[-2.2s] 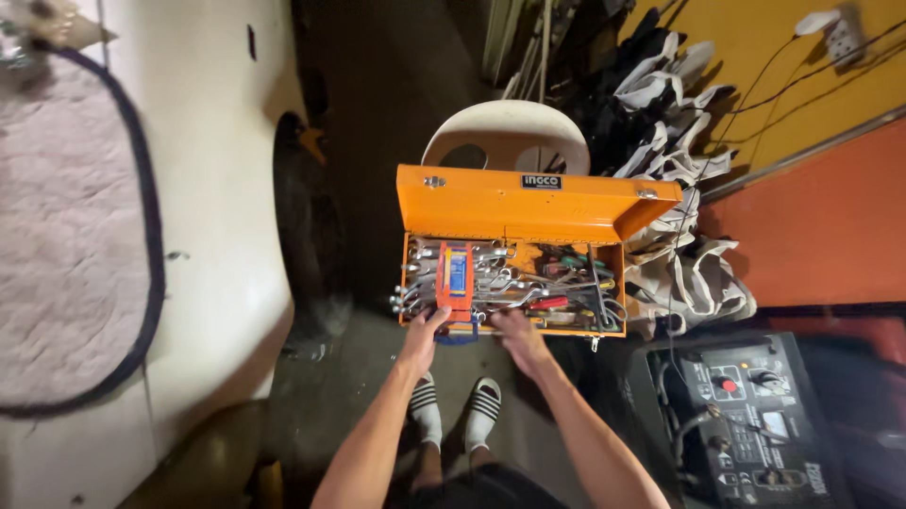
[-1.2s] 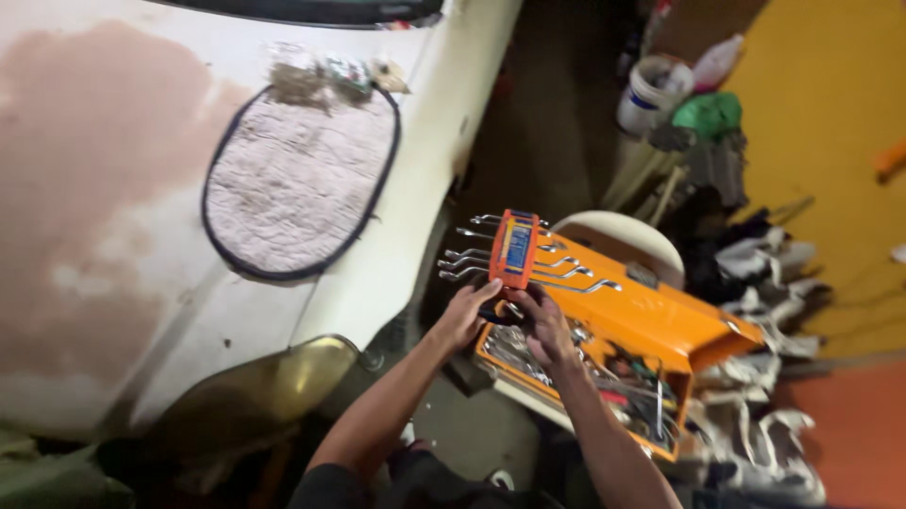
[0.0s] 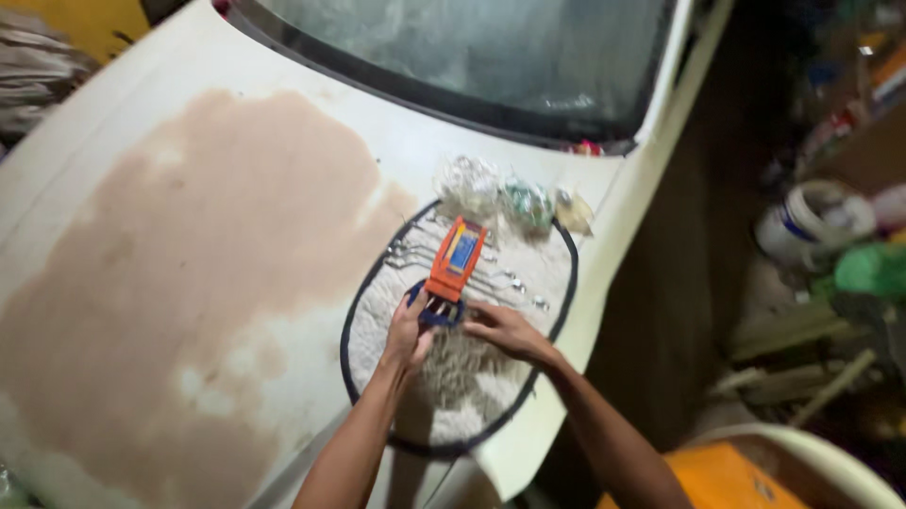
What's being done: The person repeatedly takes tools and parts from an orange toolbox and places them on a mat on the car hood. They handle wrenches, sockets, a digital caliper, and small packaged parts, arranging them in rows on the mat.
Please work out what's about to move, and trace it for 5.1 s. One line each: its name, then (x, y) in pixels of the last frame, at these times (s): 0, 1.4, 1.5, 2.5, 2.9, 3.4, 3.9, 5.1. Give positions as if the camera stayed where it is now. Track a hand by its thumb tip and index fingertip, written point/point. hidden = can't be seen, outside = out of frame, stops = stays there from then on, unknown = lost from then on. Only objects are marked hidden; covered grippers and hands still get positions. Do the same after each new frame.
wrench set in orange and blue holders: (456, 263) (466, 219) (466, 216) (450, 184) stops
left hand: (422, 291)/(431, 282) (438, 237)/(443, 231) (437, 235)/(440, 232) (508, 317)/(490, 278) (585, 366)/(575, 318) outside outside outside
right hand: (468, 328)/(463, 309) (468, 263)/(474, 233) (462, 267)/(469, 236) (539, 342)/(567, 305) (673, 451)/(717, 420) outside outside outside

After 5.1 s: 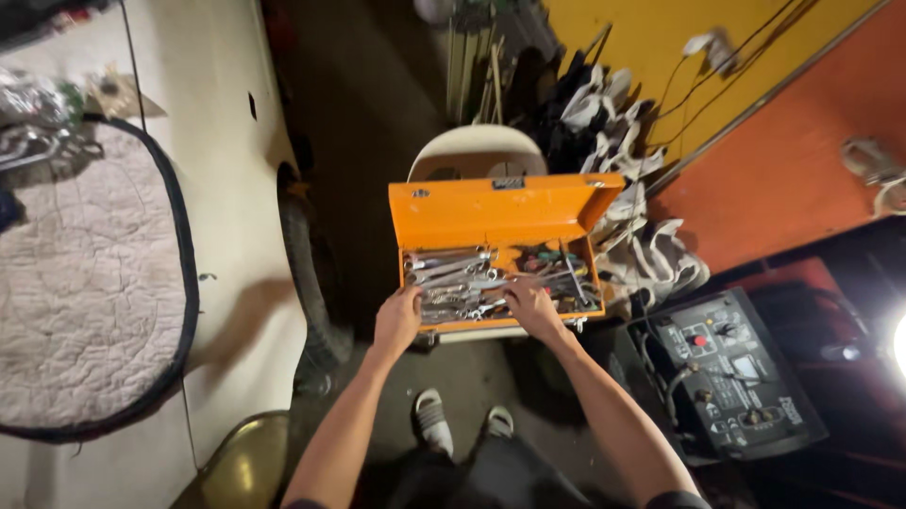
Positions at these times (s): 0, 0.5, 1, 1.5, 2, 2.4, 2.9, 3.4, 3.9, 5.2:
shiny offset ring wrench: hidden hidden (449, 271) (451, 272) (467, 284) (490, 269) (505, 256) (422, 255) (254, 248) (104, 221)
left hand: (418, 299)/(419, 293) (416, 297)/(414, 292) (416, 280)/(409, 271) (415, 287)/(409, 273) (416, 284)/(415, 275) (422, 262)/(434, 262) (436, 251)/(441, 247) (344, 259)/(357, 255) (168, 273)/(179, 271) (49, 250)/(23, 241)
right hand: (506, 294)/(504, 285) (479, 290)/(483, 284) (491, 269)/(496, 260) (496, 268)/(496, 263) (527, 286)/(519, 283) (561, 284)/(552, 280) (577, 268)/(571, 258) (496, 250)/(488, 241) (315, 226)/(311, 218) (152, 216)/(144, 199)

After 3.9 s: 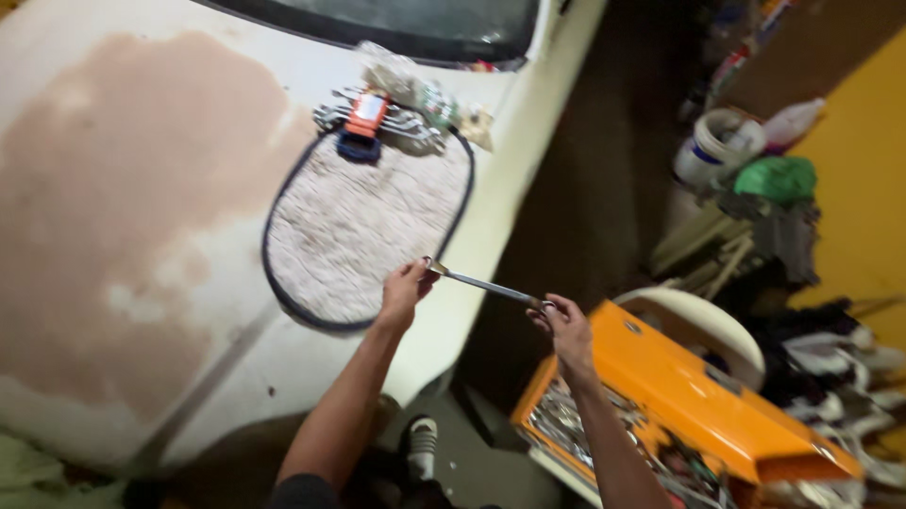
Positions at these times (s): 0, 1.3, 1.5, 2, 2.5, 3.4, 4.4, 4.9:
shiny offset ring wrench: (488, 287) (406, 198) (401, 190) (385, 174) stops
left hand: (423, 263)/(428, 265) (363, 193)/(355, 178) (377, 197)/(363, 175) (429, 198)/(411, 168) (570, 308)/(561, 272) (623, 424)/(627, 397) (557, 404)/(563, 402) (557, 411)/(556, 406)
right hand: (549, 307)/(546, 297) (438, 216)/(443, 202) (437, 217)/(443, 199) (488, 235)/(512, 209) (649, 373)/(684, 347) outside/(756, 496) (639, 437)/(636, 433) (630, 418)/(630, 416)

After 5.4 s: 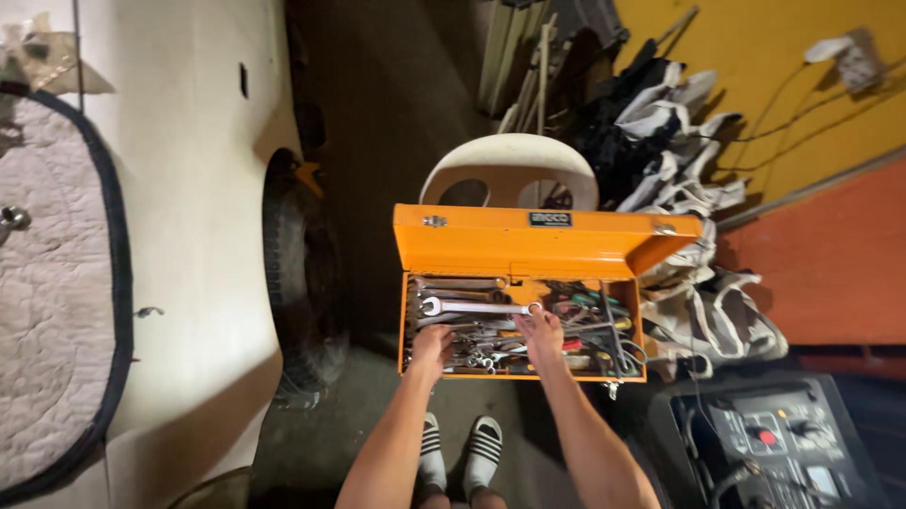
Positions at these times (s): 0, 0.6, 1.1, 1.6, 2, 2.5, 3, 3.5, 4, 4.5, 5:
large combination wrench: (481, 308) (523, 343) (532, 352) (486, 347) (364, 338) (115, 304) (2, 248) (11, 239) outside stops
left hand: (447, 323)/(448, 319) (454, 325)/(463, 316) (448, 336)/(453, 331) (409, 345)/(413, 325) (274, 360)/(282, 338) (23, 326)/(23, 308) outside outside (15, 300)/outside (258, 342)/(223, 294) (440, 392)/(424, 346)
right hand: (534, 302)/(535, 305) (593, 363)/(587, 346) (613, 374)/(606, 354) (565, 368)/(567, 340) (456, 344)/(457, 311) (188, 315)/(193, 283) (75, 254)/(72, 226) (92, 248)/(89, 218) (132, 293)/(134, 243) (425, 367)/(456, 325) (577, 413)/(604, 379)

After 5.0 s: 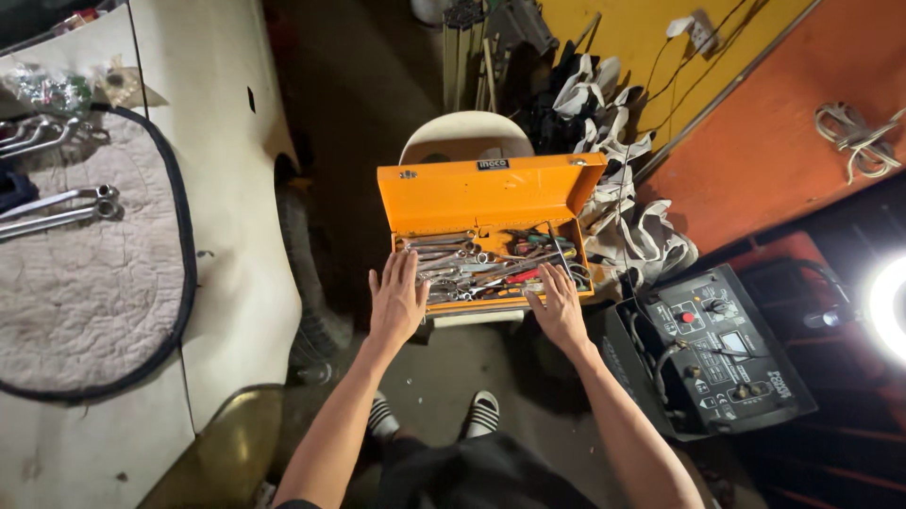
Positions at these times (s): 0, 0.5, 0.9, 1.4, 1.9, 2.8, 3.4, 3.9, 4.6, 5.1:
dull gray combination wrench: hidden hidden hidden hidden (438, 268) (436, 265) (455, 267) (472, 272) (426, 265) (313, 270)
left hand: (426, 283)/(410, 251) (424, 291)/(409, 261) (414, 285)/(403, 258) (411, 280)/(411, 266) (413, 289)/(416, 288) (418, 293)/(419, 281) (416, 280)/(407, 272) (425, 282)/(426, 271) (376, 277)/(376, 264) (270, 292)/(270, 283)
right hand: (528, 293)/(542, 265) (515, 292)/(524, 261) (495, 280)/(500, 249) (474, 271)/(472, 252) (464, 272)/(466, 273) (463, 254)/(463, 256) (501, 261)/(495, 260) (529, 276)/(524, 262) (475, 268)/(479, 247) (369, 261)/(364, 238)

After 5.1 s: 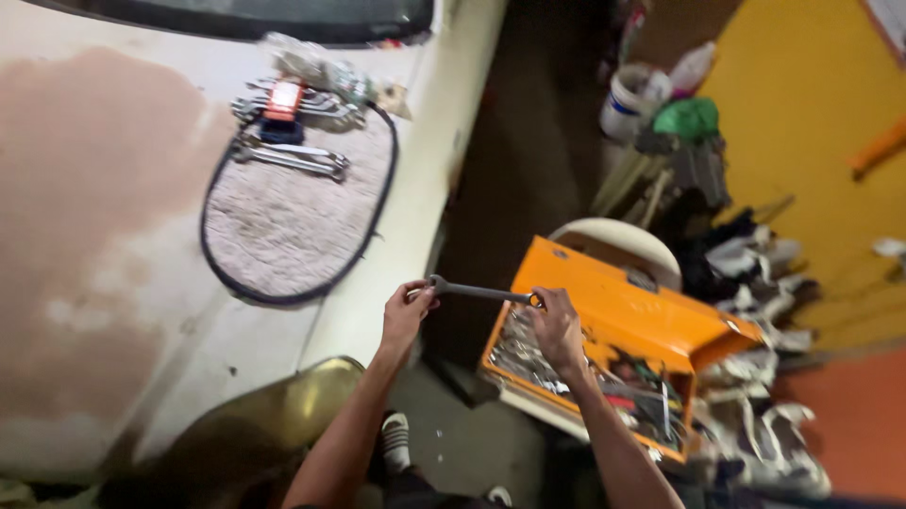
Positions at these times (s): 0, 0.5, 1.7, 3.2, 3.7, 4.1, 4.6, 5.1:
dull gray combination wrench: (481, 293) (383, 217) (350, 182) (310, 179) stops
left hand: (428, 291)/(429, 284) (336, 227)/(335, 216) (321, 188)/(318, 174) (524, 295)/(514, 259) (571, 357)/(564, 319) (548, 363)/(549, 329) (535, 369)/(537, 341) (521, 382)/(522, 373)
right hand: (528, 310)/(535, 289) (419, 231)/(424, 215) (380, 190)/(381, 177) (576, 342)/(606, 314) (643, 413)/(677, 390) (623, 420)/(646, 396) (608, 417)/(626, 394) (575, 420)/(587, 396)

